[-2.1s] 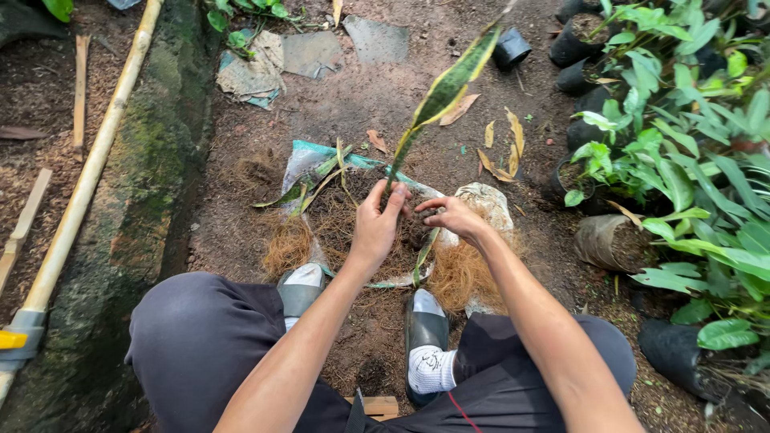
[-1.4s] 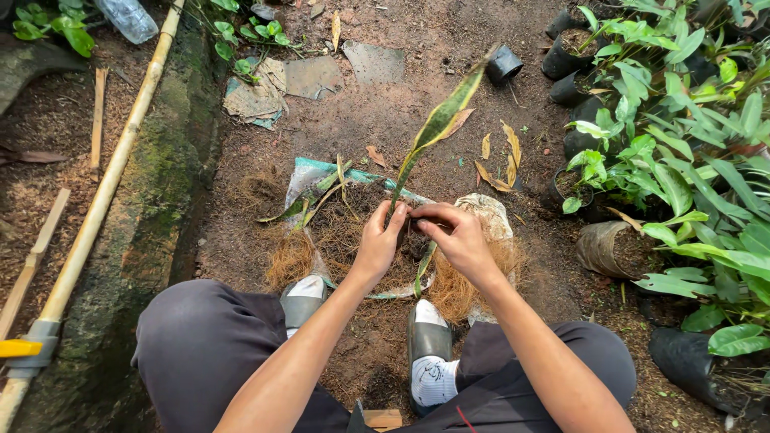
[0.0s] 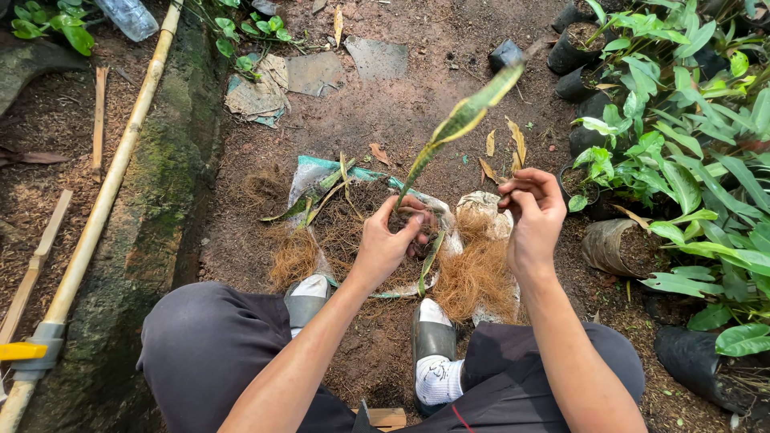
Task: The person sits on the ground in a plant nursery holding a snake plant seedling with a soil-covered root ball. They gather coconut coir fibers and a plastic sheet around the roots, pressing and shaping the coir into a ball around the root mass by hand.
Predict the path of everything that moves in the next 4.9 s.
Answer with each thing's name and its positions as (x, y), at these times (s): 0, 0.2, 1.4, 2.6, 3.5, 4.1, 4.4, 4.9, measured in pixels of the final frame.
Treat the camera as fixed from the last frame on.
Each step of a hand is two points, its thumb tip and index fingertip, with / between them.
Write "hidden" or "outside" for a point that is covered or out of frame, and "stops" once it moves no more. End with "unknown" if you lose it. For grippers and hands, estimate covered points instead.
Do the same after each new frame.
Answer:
snake plant seedling with soil root ball: (433, 144) (449, 160) (434, 146) (409, 139) (412, 142) (408, 144) (412, 147) (413, 157)
left hand: (421, 216)/(422, 208) (418, 217)/(422, 212) (421, 210)/(418, 210) (431, 223)/(428, 212) (407, 210)/(414, 221) (408, 213)/(416, 222) (409, 209)/(415, 215) (424, 218)/(433, 209)
right hand: (514, 190)/(517, 175) (506, 194)/(506, 181) (494, 199)/(487, 193) (486, 202)/(478, 198) (485, 204)/(475, 199) (483, 204)/(473, 200) (468, 208)/(459, 200) (420, 234)/(426, 190)

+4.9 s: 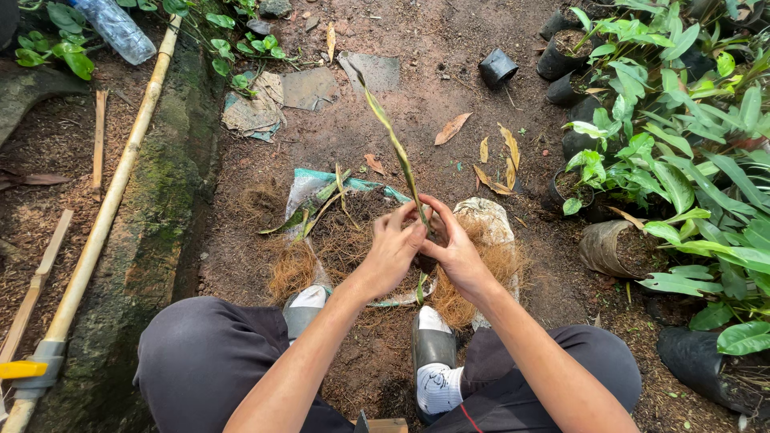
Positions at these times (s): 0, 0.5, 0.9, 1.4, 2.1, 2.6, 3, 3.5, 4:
snake plant seedling with soil root ball: (405, 166) (488, 159) (513, 145) (516, 143) (521, 139) (517, 165) (535, 171) (552, 139) (529, 148)
left hand: (418, 226)/(428, 216) (409, 218)/(417, 221) (412, 223)/(417, 225) (414, 228)/(418, 229) (417, 233)/(418, 234) (417, 236)/(417, 235) (417, 239)/(420, 236) (418, 244)/(422, 241) (418, 246)/(422, 242)
right hand: (415, 242)/(420, 198) (459, 205)/(469, 224) (487, 200)/(472, 209) (483, 189)/(489, 213) (494, 190)/(499, 222) (496, 180)/(483, 196) (497, 187)/(492, 179) (497, 188)/(490, 182) (507, 173)/(494, 171)

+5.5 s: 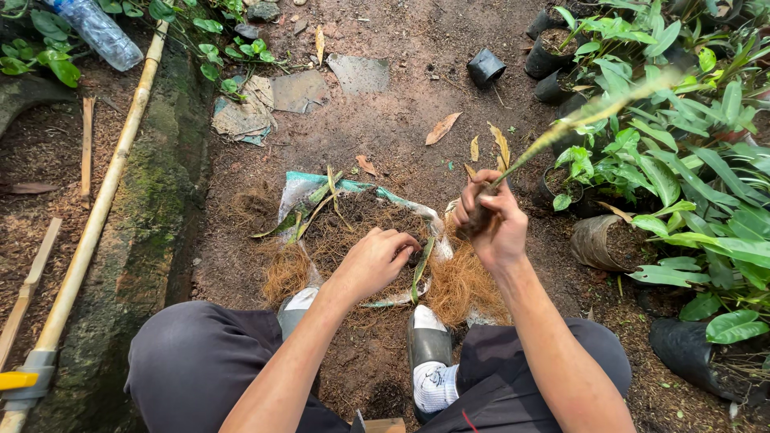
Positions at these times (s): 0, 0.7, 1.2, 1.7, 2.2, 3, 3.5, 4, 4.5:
snake plant seedling with soil root ball: (541, 142) (536, 126) (519, 141) (532, 168) (552, 131) (484, 158) (485, 149) (463, 161) (464, 154)
left hand: (410, 251)/(413, 247) (411, 250)/(413, 246) (411, 252)/(412, 247) (410, 253)/(413, 249) (412, 252)/(411, 249) (410, 261)/(401, 256) (381, 267)/(373, 260) (383, 299)/(386, 289) (382, 302)/(386, 290)
right hand: (478, 192)/(479, 183) (503, 178)/(493, 171) (511, 186)/(500, 179) (492, 187)/(500, 179) (510, 183)/(499, 192) (457, 216)/(456, 214) (455, 208)/(458, 208) (454, 215)/(453, 219) (444, 220)/(437, 225)

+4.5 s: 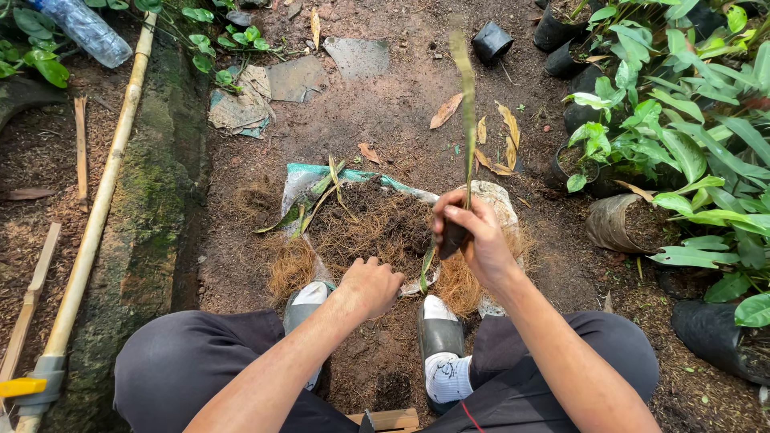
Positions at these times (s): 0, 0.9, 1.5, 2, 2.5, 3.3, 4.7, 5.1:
snake plant seedling with soil root ball: (469, 138) (541, 144) (496, 139) (509, 133) (500, 126) (489, 150) (513, 145) (542, 123)
right hand: (450, 209)/(443, 215) (484, 191)/(472, 203) (469, 209)/(471, 178) (489, 200)/(478, 205) (476, 208)/(476, 183) (459, 203)/(459, 190) (475, 194)/(470, 178) (454, 217)/(471, 156)

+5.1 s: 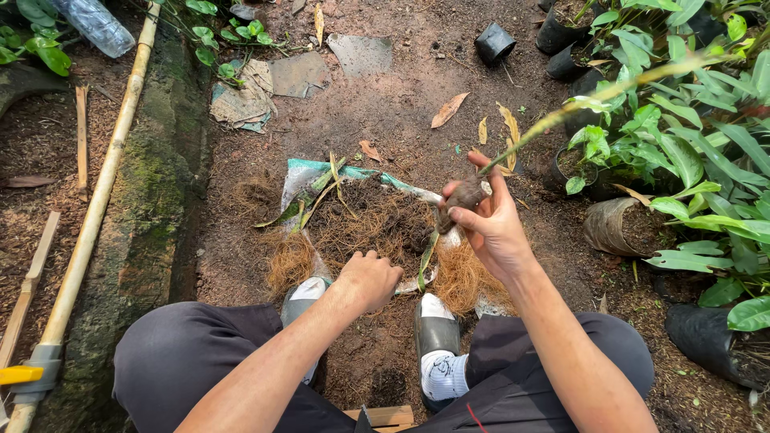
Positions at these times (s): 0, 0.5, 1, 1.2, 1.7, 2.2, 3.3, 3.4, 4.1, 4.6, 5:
snake plant seedling with soil root ball: (544, 124) (481, 135) (468, 138) (496, 125) (498, 116) (492, 143) (500, 122) (515, 128) (528, 151) (494, 138) (484, 151)
right hand: (454, 215)/(472, 155) (465, 220)/(461, 164) (464, 205)/(459, 163) (467, 229)/(470, 158) (479, 206)/(471, 164) (468, 205)/(470, 180) (471, 219)/(464, 170) (465, 220)/(467, 175) (466, 220)/(476, 161) (489, 185)/(473, 159) (469, 207)/(467, 162)

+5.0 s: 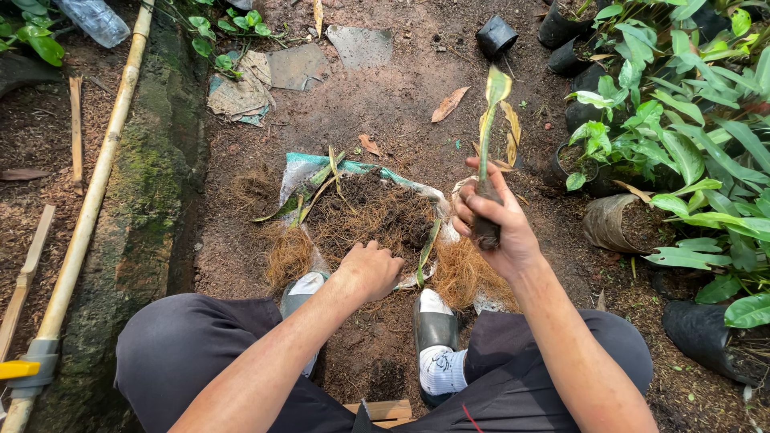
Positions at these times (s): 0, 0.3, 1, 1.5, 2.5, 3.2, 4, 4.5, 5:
snake plant seedling with soil root ball: (485, 147) (495, 146) (507, 123) (493, 146) (505, 116) (512, 125) (503, 116) (510, 133) (497, 123)
right hand: (469, 204)/(467, 158) (483, 196)/(479, 146) (496, 182)/(484, 157) (479, 196)/(479, 182) (480, 195)/(475, 150) (482, 207)/(472, 152) (465, 216)/(471, 167) (484, 208)/(471, 156) (492, 183)/(479, 157)

